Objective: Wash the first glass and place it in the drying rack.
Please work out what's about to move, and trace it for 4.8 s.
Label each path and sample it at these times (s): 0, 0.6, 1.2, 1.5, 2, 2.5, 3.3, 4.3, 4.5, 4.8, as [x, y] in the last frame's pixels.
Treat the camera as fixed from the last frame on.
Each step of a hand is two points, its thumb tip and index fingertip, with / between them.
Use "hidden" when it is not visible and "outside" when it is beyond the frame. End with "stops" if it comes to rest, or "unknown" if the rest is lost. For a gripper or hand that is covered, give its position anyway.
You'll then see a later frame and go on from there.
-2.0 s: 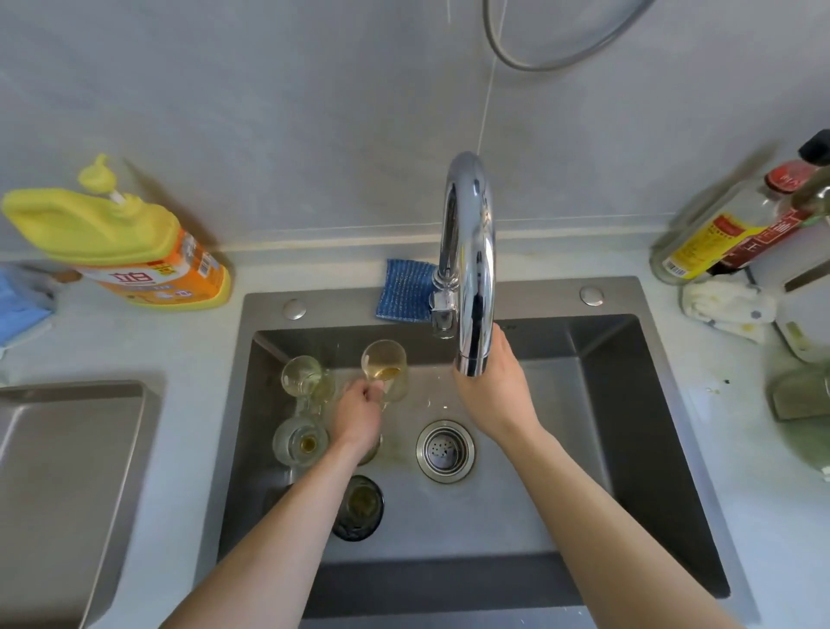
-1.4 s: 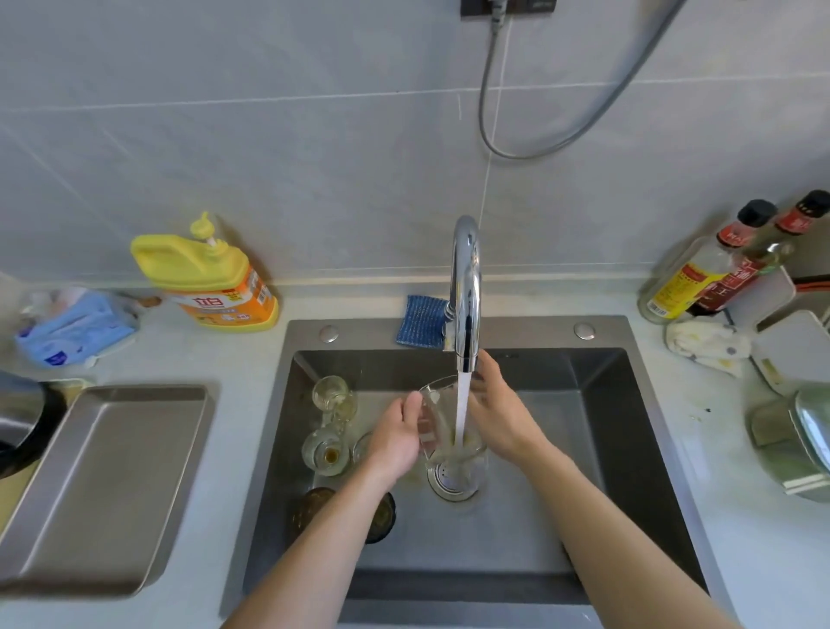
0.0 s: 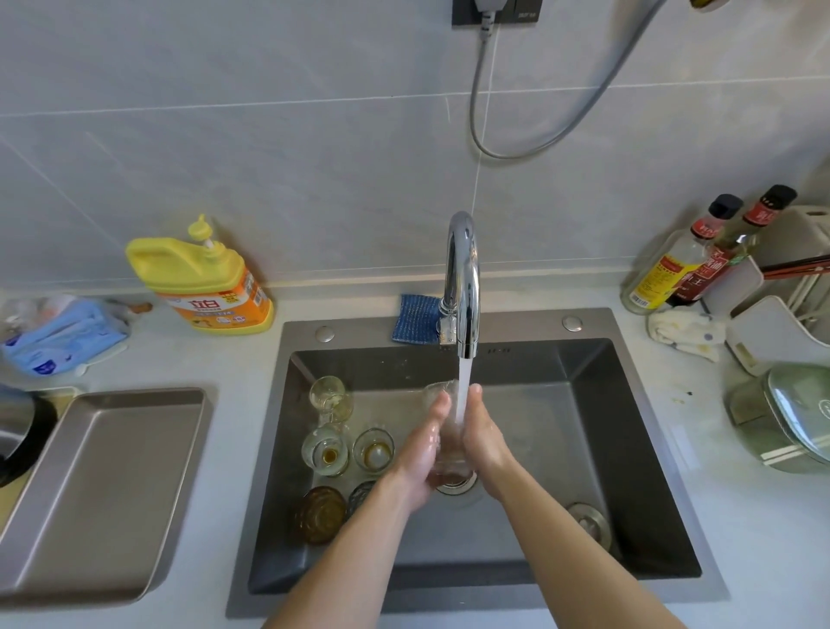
clear glass mug with blue sticker: [449, 423] [445, 442] [448, 445] [460, 440] [454, 431] [442, 432] [442, 427] [446, 448] [457, 448] [447, 450]
left hand: [449, 392]/[469, 418] [446, 399]/[445, 427] [454, 404]/[476, 438] [461, 407]/[477, 439] [444, 394]/[451, 416] [405, 408]/[437, 429] [433, 398]/[446, 425] [431, 402]/[444, 436] [429, 413]/[440, 469] [433, 410]/[453, 438]
right hand: [473, 376]/[446, 391] [471, 407]/[464, 436] [456, 399]/[445, 424] [482, 404]/[476, 434] [479, 408]/[472, 418] [461, 420]/[471, 439] [437, 434]/[446, 457] [445, 465]/[458, 472] [449, 436]/[444, 446] [453, 426]/[440, 448]

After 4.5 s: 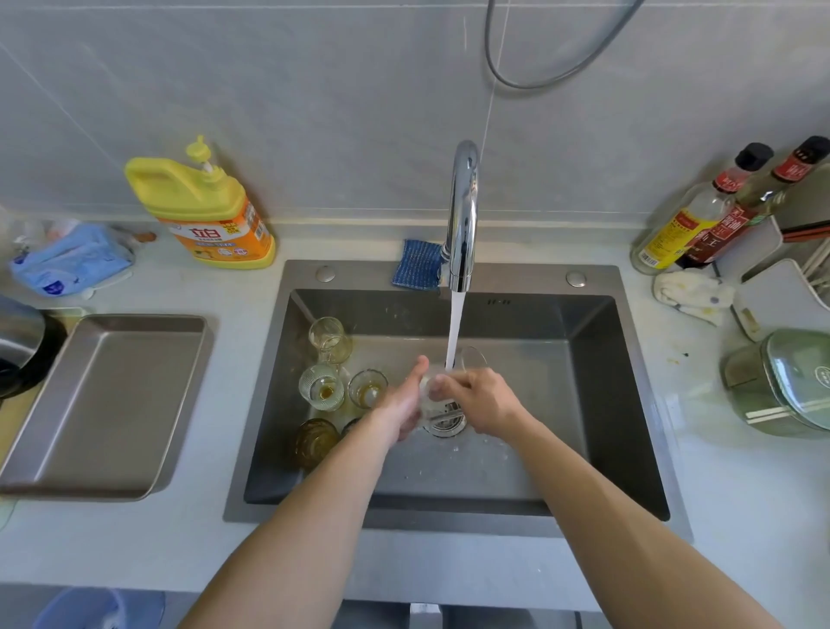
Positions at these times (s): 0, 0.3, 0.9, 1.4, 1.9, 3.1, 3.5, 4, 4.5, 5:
clear glass mug with blue sticker: [446, 388] [436, 389] [432, 381] [435, 381] [450, 367] [441, 396] [452, 378] [447, 385] [440, 373] [444, 381]
left hand: [422, 353]/[429, 407] [426, 350]/[444, 379] [411, 361]/[435, 368] [418, 348]/[438, 378] [433, 371]/[460, 390] [414, 361]/[445, 376] [439, 361]/[448, 372] [468, 339]/[467, 361] [436, 325]/[438, 339] [445, 339]/[460, 395]
right hand: [439, 375]/[434, 386] [443, 366]/[430, 386] [435, 382]/[435, 386] [430, 398]/[436, 400] [431, 354]/[471, 328] [462, 355]/[469, 379] [445, 367]/[461, 357] [466, 350]/[466, 350] [454, 343]/[449, 369] [447, 331]/[437, 364]

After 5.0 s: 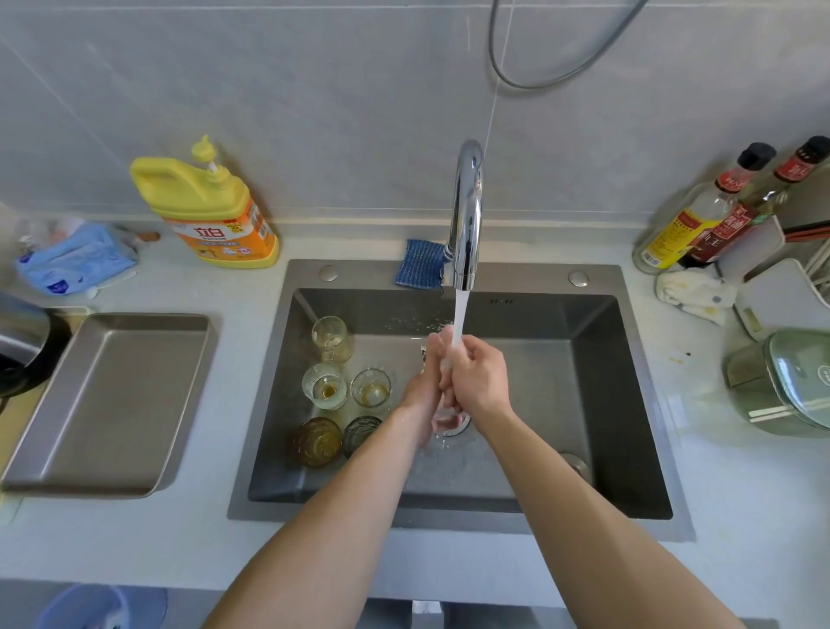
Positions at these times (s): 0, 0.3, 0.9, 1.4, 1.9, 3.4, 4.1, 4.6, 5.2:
left hand: [448, 338]/[463, 394] [448, 336]/[472, 360] [415, 350]/[453, 377] [428, 380]/[458, 395] [436, 342]/[462, 372] [409, 336]/[461, 366] [441, 325]/[476, 344] [437, 362]/[464, 371] [442, 344]/[460, 351]
right hand: [450, 329]/[440, 362] [450, 341]/[438, 350] [460, 345]/[465, 366] [437, 367]/[476, 331] [461, 327]/[470, 333] [454, 342]/[446, 373] [477, 336]/[469, 335] [435, 356]/[445, 341] [456, 340]/[461, 349]

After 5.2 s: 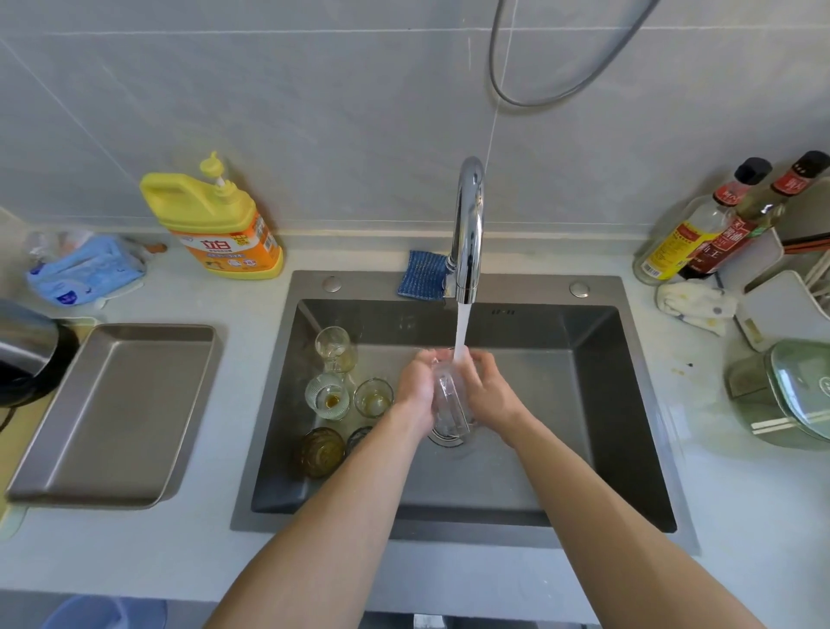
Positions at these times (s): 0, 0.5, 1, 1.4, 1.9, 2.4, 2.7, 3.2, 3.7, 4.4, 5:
clear glass mug with blue sticker: [450, 399] [456, 394] [463, 370] [457, 375] [455, 385] [444, 413] [448, 410] [466, 400] [464, 410] outside outside
left hand: [444, 355]/[462, 362] [419, 342]/[477, 373] [421, 344]/[453, 367] [446, 332]/[479, 361] [478, 374]/[446, 356] [453, 365]/[457, 409] [461, 362]/[457, 408] [485, 361]/[486, 395] [493, 398]/[494, 407] outside unknown
right hand: [458, 351]/[463, 360] [449, 370]/[451, 381] [484, 346]/[481, 359] [449, 359]/[480, 327] [462, 395]/[464, 352] [460, 317]/[445, 301] [460, 329]/[451, 293] [475, 377]/[474, 381] [497, 397]/[481, 409] outside unknown

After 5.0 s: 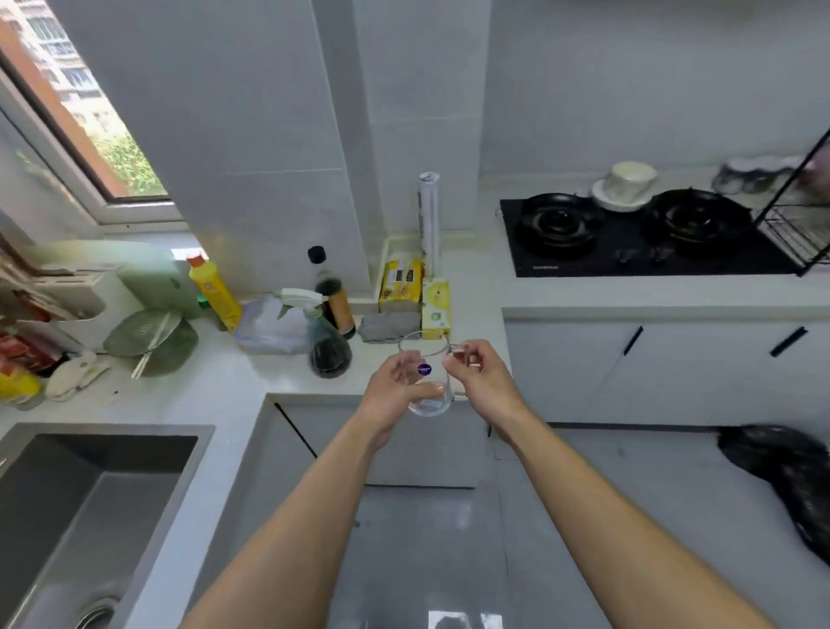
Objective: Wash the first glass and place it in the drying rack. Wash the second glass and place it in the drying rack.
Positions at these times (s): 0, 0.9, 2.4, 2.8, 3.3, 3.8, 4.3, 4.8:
clear glass mug with blue sticker: [427, 372] [655, 289] outside outside outside outside stops
left hand: [444, 391]/[424, 359] [682, 302]/[660, 280] outside outside outside outside outside [755, 306]/[733, 303]
right hand: [446, 359]/[452, 353] [687, 298]/[689, 289] outside outside outside outside outside [781, 262]/[759, 255]

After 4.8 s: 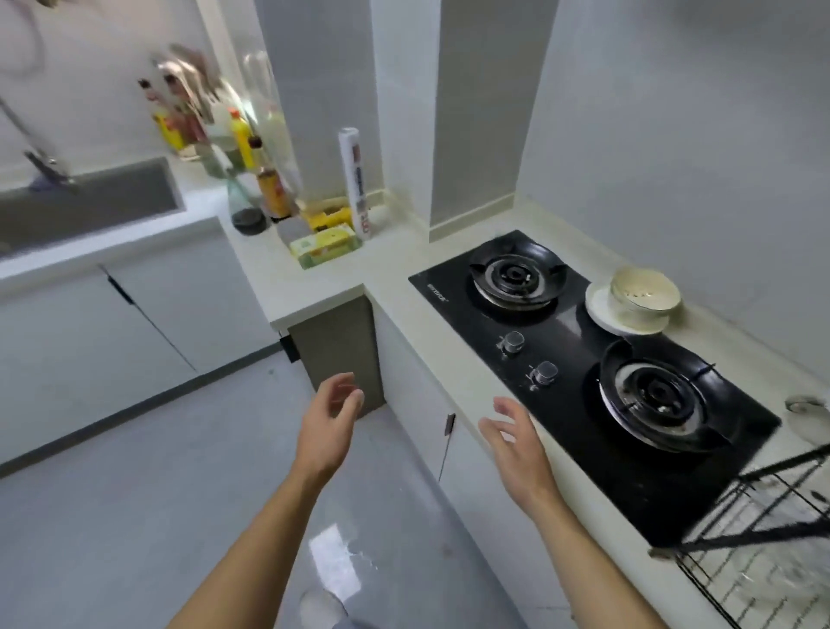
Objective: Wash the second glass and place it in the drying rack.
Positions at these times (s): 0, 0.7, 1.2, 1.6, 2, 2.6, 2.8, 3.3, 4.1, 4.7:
tall clear glass mug: hidden hidden outside outside outside outside outside outside outside [6, 231]
left hand: [355, 392]/[355, 377] [105, 363]/[106, 349] [56, 320]/[52, 308] [27, 280]/[21, 271] outside outside outside outside outside outside
right hand: [483, 421]/[490, 402] [253, 320]/[257, 311] [175, 274]/[180, 264] [153, 248]/[148, 242] [103, 242]/[100, 239] [33, 222]/[32, 219] [25, 218]/[26, 217] [36, 213]/[38, 214] [39, 230]/[41, 230] [53, 209]/[52, 208]

